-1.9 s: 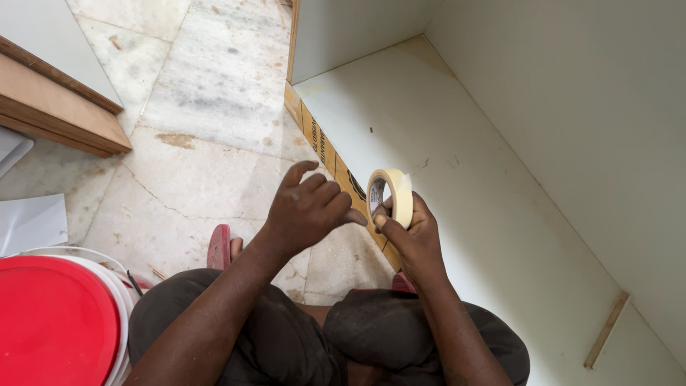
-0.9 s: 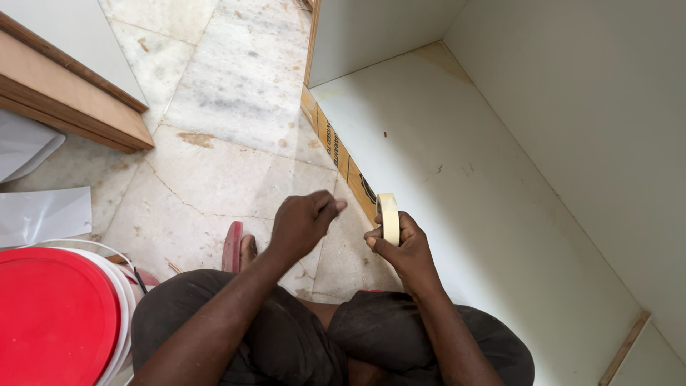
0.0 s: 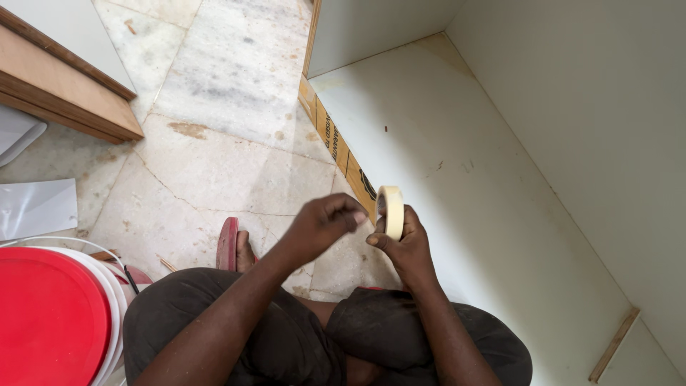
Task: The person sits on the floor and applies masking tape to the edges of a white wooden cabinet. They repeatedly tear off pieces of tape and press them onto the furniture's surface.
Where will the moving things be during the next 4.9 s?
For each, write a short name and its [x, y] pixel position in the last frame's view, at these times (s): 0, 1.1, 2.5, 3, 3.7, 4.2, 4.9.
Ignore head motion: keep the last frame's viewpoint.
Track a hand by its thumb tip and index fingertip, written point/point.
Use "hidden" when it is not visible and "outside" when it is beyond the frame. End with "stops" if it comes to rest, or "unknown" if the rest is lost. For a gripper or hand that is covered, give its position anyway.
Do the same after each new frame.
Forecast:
roll of cream masking tape: [390, 212] [378, 218] [382, 221] [382, 217] [365, 87] hidden hidden
left hand: [363, 221]/[360, 222] [348, 220]/[349, 221] [349, 202]/[342, 203] [370, 209]/[365, 203] [341, 110]/[343, 115] [346, 118]/[349, 123] [344, 116]/[348, 131]
right hand: [365, 235]/[380, 213] [364, 233]/[370, 216] [359, 236]/[376, 225] [359, 242]/[379, 215] [356, 96]/[372, 91] [350, 90]/[361, 89] [363, 97]/[365, 88]

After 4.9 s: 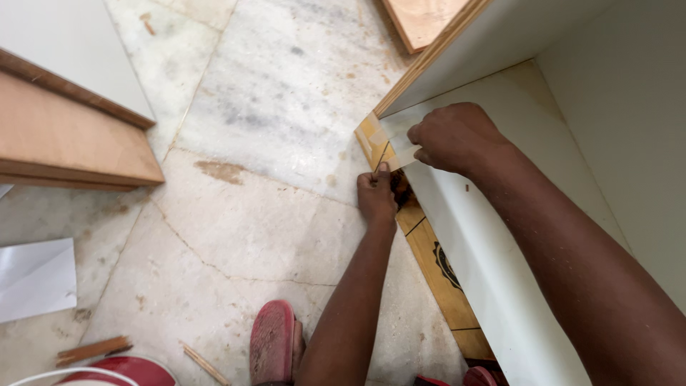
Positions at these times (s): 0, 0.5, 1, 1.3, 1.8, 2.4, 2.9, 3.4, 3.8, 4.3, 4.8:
roll of cream masking tape: hidden hidden [485, 144] [483, 143] [487, 174] [485, 159] [490, 261] [473, 323] [477, 337] [458, 287] [437, 218]
left hand: [384, 162]/[385, 178] [398, 156]/[373, 165] [421, 161]/[365, 143] [422, 162]/[367, 144] [416, 164]/[363, 143] [371, 167]/[350, 159] [360, 183]/[349, 159] [479, 314]/[475, 291] [475, 322]/[472, 305] [433, 256]/[434, 254] [382, 208]/[385, 208]
right hand: [426, 160]/[425, 146] [436, 156]/[449, 152] [431, 163]/[442, 159] [429, 163]/[440, 156] [441, 145]/[455, 150] [437, 158]/[470, 143] [524, 262]/[515, 238] [479, 314]/[473, 292] [474, 332]/[468, 320] [461, 288]/[452, 267] [425, 227]/[430, 214]

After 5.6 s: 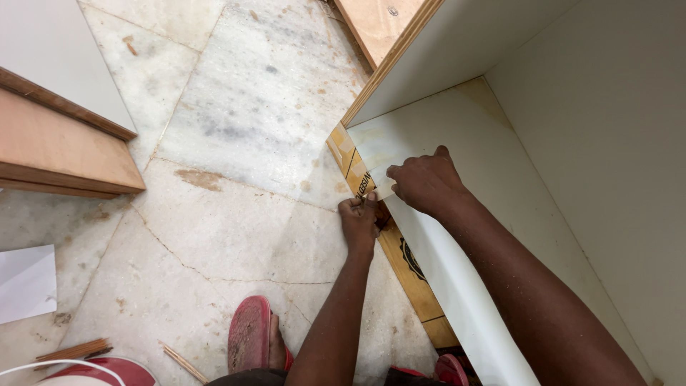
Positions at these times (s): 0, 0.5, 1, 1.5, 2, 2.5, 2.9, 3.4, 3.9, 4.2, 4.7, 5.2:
roll of cream masking tape: hidden hidden [463, 173] [455, 178] [501, 208] [461, 218] [436, 297] [429, 321] [440, 318] [433, 276] [428, 216] [421, 214]
left hand: [374, 192]/[362, 202] [367, 194]/[367, 207] [395, 184]/[347, 170] [400, 180]/[347, 165] [398, 181]/[343, 165] [402, 178]/[340, 165] [421, 251]/[415, 240] [436, 298]/[426, 285] [434, 285]/[427, 288] [400, 253]/[400, 258] [377, 231]/[381, 239] [381, 233]/[385, 241]
right hand: [398, 188]/[396, 181] [413, 176]/[419, 177] [414, 179]/[418, 179] [405, 183]/[417, 182] [460, 174]/[472, 189] [452, 213]/[470, 205] [453, 290]/[448, 269] [441, 307]/[434, 286] [447, 305]/[462, 273] [428, 283]/[428, 265] [404, 242]/[403, 237] [404, 236]/[407, 239]

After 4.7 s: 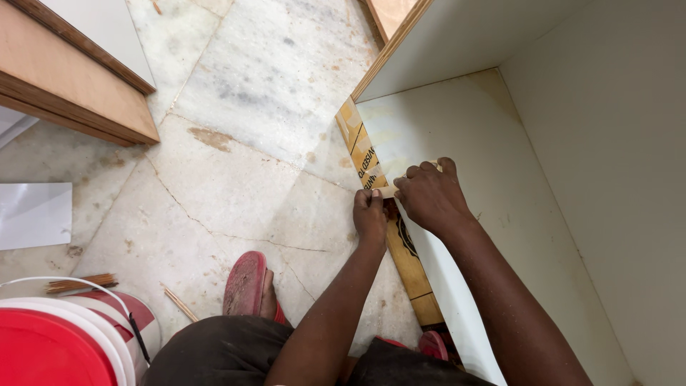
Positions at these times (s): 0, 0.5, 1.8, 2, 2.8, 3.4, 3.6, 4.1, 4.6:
roll of cream masking tape: [429, 172] [422, 169] [470, 178] [468, 181] [449, 193] [495, 212] [488, 207] [469, 193] [468, 190]
left hand: [377, 189]/[380, 197] [381, 191]/[384, 199] [411, 180]/[362, 169] [413, 180]/[360, 167] [407, 177]/[359, 162] [405, 176]/[350, 162] [409, 175]/[351, 163] [373, 191]/[364, 181] [371, 186]/[366, 200]
right hand: [402, 194]/[402, 190] [402, 188]/[405, 193] [417, 177]/[423, 179] [415, 181]/[424, 178] [411, 180]/[414, 177] [467, 187]/[470, 195] [478, 193]/[511, 195] [413, 176]/[458, 170] [401, 179]/[453, 166]

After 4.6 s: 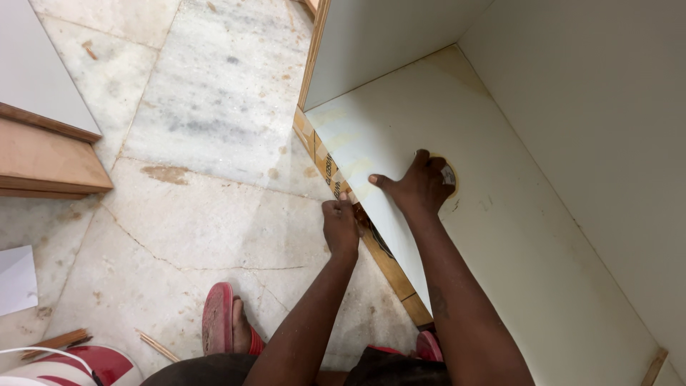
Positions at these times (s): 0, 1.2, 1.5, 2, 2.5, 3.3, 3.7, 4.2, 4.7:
roll of cream masking tape: [439, 177] [402, 300] [388, 309] [385, 303] [408, 247] [392, 234] [412, 223] [435, 210] [456, 198]
left hand: [343, 195]/[346, 209] [355, 231]/[352, 246] [388, 301]/[371, 272] [378, 293]/[371, 291] [364, 240]/[364, 245] [371, 238]/[371, 244] [372, 234]/[378, 252] [397, 235]/[356, 230] [401, 216]/[349, 210]
right hand: [370, 182]/[420, 156] [406, 295]/[406, 266] [386, 312]/[384, 275] [379, 313]/[384, 275] [399, 258]/[405, 247] [386, 239]/[401, 241] [395, 235]/[396, 229] [418, 227]/[424, 224] [413, 212]/[413, 213]

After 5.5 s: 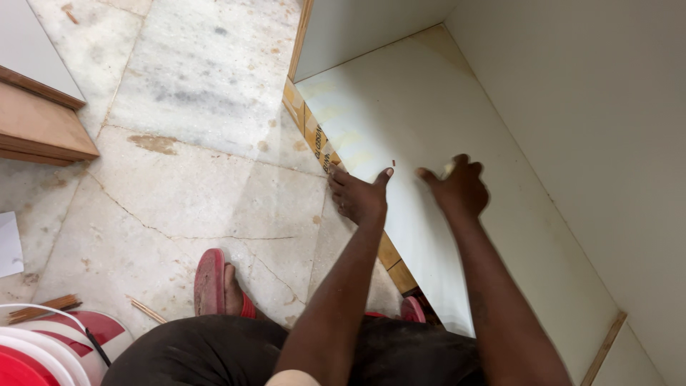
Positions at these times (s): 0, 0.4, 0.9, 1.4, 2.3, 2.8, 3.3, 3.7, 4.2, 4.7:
roll of cream masking tape: [449, 170] [445, 192] [406, 284] [377, 280] [390, 216] [392, 215] [427, 201] [453, 190] [447, 208] [439, 208]
left hand: [386, 171]/[328, 169] [330, 201]/[334, 204] [369, 245]/[369, 244] [376, 271]/[367, 262] [361, 220]/[363, 227] [365, 219]/[365, 227] [369, 221]/[358, 230] [393, 211]/[344, 207] [393, 211]/[341, 209] [369, 205]/[340, 209]
right hand: [418, 173]/[458, 163] [388, 184]/[429, 173] [423, 268]/[415, 252] [376, 289]/[375, 261] [386, 222]/[390, 214] [389, 221]/[390, 212] [402, 207]/[408, 201] [402, 207]/[408, 206] [405, 212]/[412, 208] [396, 219]/[444, 201]

